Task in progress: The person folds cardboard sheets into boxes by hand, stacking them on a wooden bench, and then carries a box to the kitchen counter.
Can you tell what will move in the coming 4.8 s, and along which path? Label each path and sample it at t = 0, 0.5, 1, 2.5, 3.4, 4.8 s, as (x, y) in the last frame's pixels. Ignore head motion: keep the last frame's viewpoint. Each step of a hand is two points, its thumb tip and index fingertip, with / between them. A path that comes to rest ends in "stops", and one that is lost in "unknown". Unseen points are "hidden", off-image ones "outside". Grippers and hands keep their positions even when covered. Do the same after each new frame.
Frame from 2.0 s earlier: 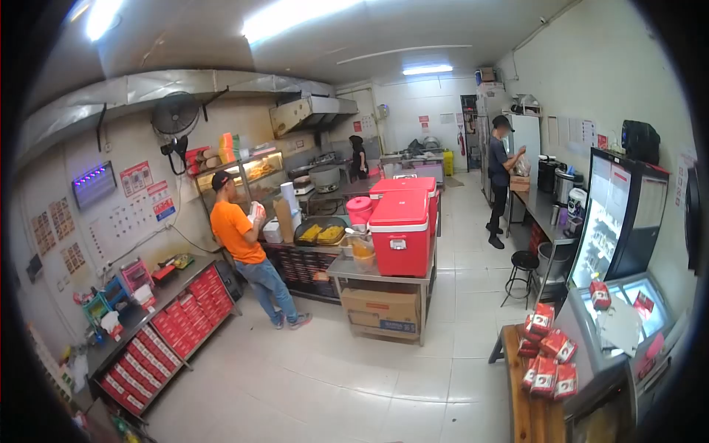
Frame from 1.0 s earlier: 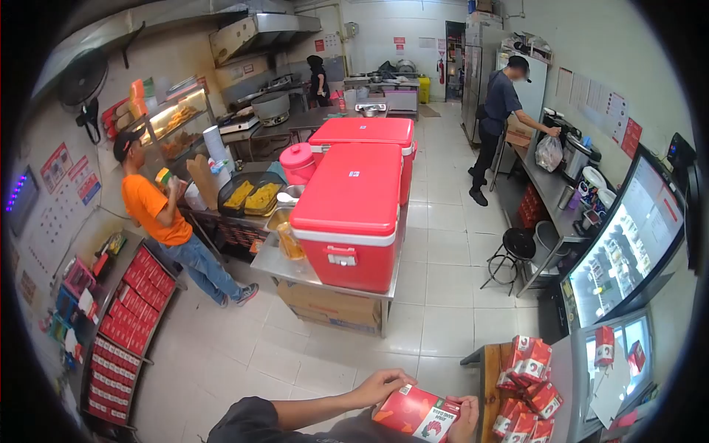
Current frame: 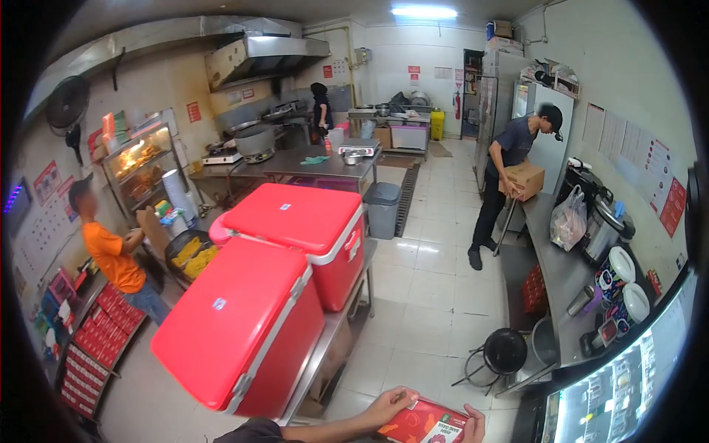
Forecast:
red printed cardboard food box: (424, 424) (456, 290) (469, 267) hidden hidden hidden
left hand: (412, 397)/(418, 398) (437, 283)/(441, 286) (440, 293)/(437, 293) unknown
right hand: (471, 418)/(466, 409) (492, 290)/(485, 287) (457, 263)/(450, 270) outside unknown

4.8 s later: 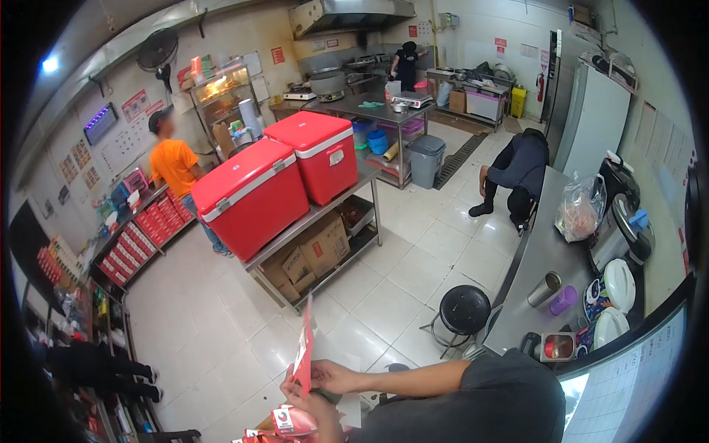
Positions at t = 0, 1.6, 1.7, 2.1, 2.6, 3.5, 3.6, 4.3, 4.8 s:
red printed cardboard food box: (304, 352) (274, 352) (287, 359) (289, 353) (351, 358) (276, 439) (260, 432) (260, 434) (247, 434)
left hand: (285, 385)/(295, 373) (282, 393)/(264, 394) (291, 389)/(263, 388) (290, 389)/(264, 379) (320, 390)/(301, 372) (294, 429)/(284, 427) (283, 427)/(274, 426) (263, 416)/(256, 415) (270, 409)/(263, 404)
right hand: (304, 385)/(295, 376) (297, 383)/(300, 378) (293, 374)/(291, 373) (312, 374)/(306, 345) (354, 330)/(324, 323) (266, 412)/(265, 406) (262, 416)/(261, 411) (272, 390)/(273, 389) (261, 407)/(267, 398)

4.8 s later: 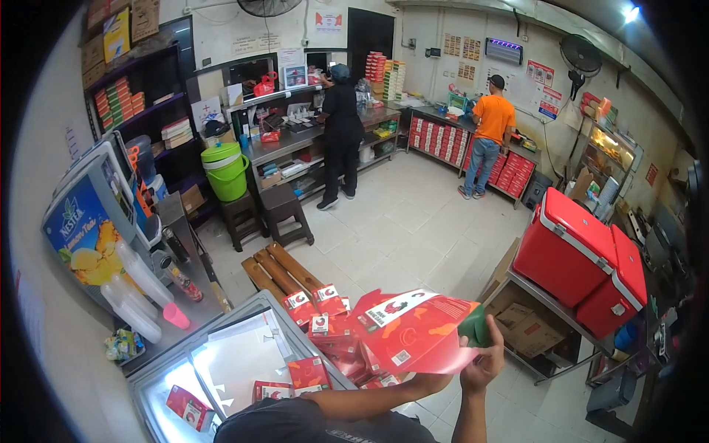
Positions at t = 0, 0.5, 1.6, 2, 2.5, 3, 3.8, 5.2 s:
red printed cardboard food box: (419, 332) (480, 362) (469, 345) (461, 354) (478, 362) (456, 375) (470, 360) (468, 312)
left hand: (458, 351)/(460, 344) (434, 378)/(448, 351) (437, 360)/(435, 339) (443, 366)/(433, 349) (449, 379)/(448, 349) (427, 379)/(429, 358) (442, 365)/(439, 338) (432, 331)/(424, 321)
right hand: (463, 345)/(475, 349) (510, 353)/(509, 349) (455, 370)/(458, 374) (440, 378)/(451, 370) (462, 350)/(467, 344) (442, 360)/(446, 354) (449, 377)/(453, 377) (459, 346)/(474, 334)

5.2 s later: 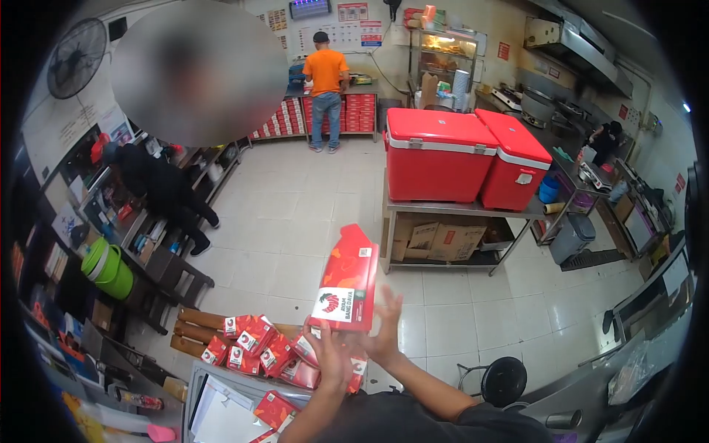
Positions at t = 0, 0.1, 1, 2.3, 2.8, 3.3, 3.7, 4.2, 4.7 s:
red printed cardboard food box: (347, 286) (346, 282) (387, 312) (385, 363) (371, 389) (358, 379) (306, 393) (267, 405) (263, 379)
left hand: (323, 325)/(314, 316) (323, 325)/(315, 315) (376, 323)/(372, 301) (344, 362)/(332, 350) (334, 375)/(338, 371) (344, 380)/(339, 377) (315, 369)/(308, 351) (257, 386)/(249, 380) (210, 423)/(202, 438)
right hand: (360, 322)/(365, 304) (360, 320)/(374, 292) (433, 329)/(434, 307) (413, 336)/(401, 333) (399, 356)/(384, 358) (381, 355)/(381, 343) (326, 365)/(316, 331) (306, 415)/(284, 399) (282, 376)/(280, 364)

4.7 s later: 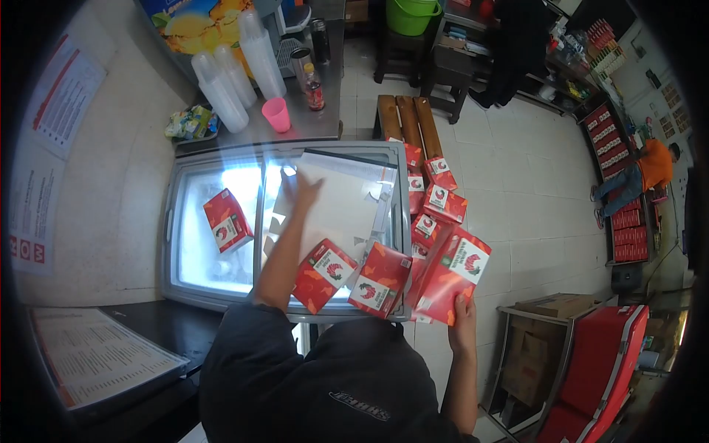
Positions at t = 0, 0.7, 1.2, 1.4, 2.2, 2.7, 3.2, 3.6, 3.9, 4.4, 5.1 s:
red printed cardboard food box: (450, 275) (289, 209) stops
red printed cardboard box blank with green flaps: (330, 210) (440, 146) (549, 355) (541, 368) (530, 369) (538, 372) (549, 342) (552, 343) (553, 355) (513, 386) (551, 374)
left hand: (329, 179)/(300, 169) (398, 263)/(425, 247) (521, 365)/(534, 329) (523, 371)/(533, 346) (498, 365)/(532, 344) (521, 347)/(525, 338) (514, 327)/(515, 309) (519, 334)/(526, 306) (520, 350)/(532, 321) (508, 368)/(536, 333) (520, 346)/(520, 331)
right hand: (456, 294)/(460, 279) (524, 294)/(476, 227) (459, 395)/(486, 368) (497, 382)/(496, 380) (509, 358)/(512, 352) (513, 359)/(519, 352) (483, 380)/(495, 381) (517, 361)/(516, 367) (508, 360)/(511, 361) (529, 380)/(532, 356) (553, 386)/(551, 382)

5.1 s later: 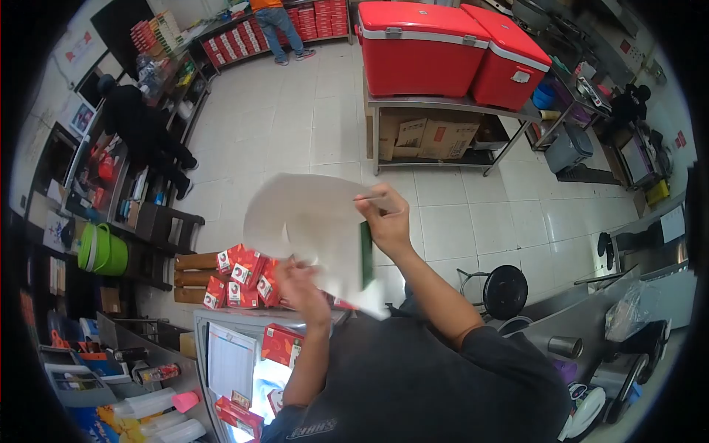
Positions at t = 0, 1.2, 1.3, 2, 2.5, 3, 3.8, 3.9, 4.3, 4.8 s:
red printed cardboard box blank with green flaps: (316, 233) (280, 268) (285, 234) (267, 275) (312, 237) (341, 232) (331, 200) (312, 185) (307, 173) (291, 186)
left hand: (294, 268)/(290, 257) (289, 263)/(289, 248) (277, 262)/(276, 248) (292, 249)/(300, 237) (312, 259)/(323, 246) (328, 279)/(308, 244) (312, 250)/(296, 234) (301, 245)/(282, 230) (298, 244)/(274, 226) (290, 251)/(275, 237)
right hand: (356, 201)/(356, 201) (316, 263)/(317, 252) (331, 244)/(339, 233) (327, 254)/(329, 249) (340, 220)/(343, 206) (367, 191)/(367, 191) (326, 249)/(325, 240) (324, 252)/(324, 243) (331, 252)/(330, 242) (318, 260)/(333, 215)

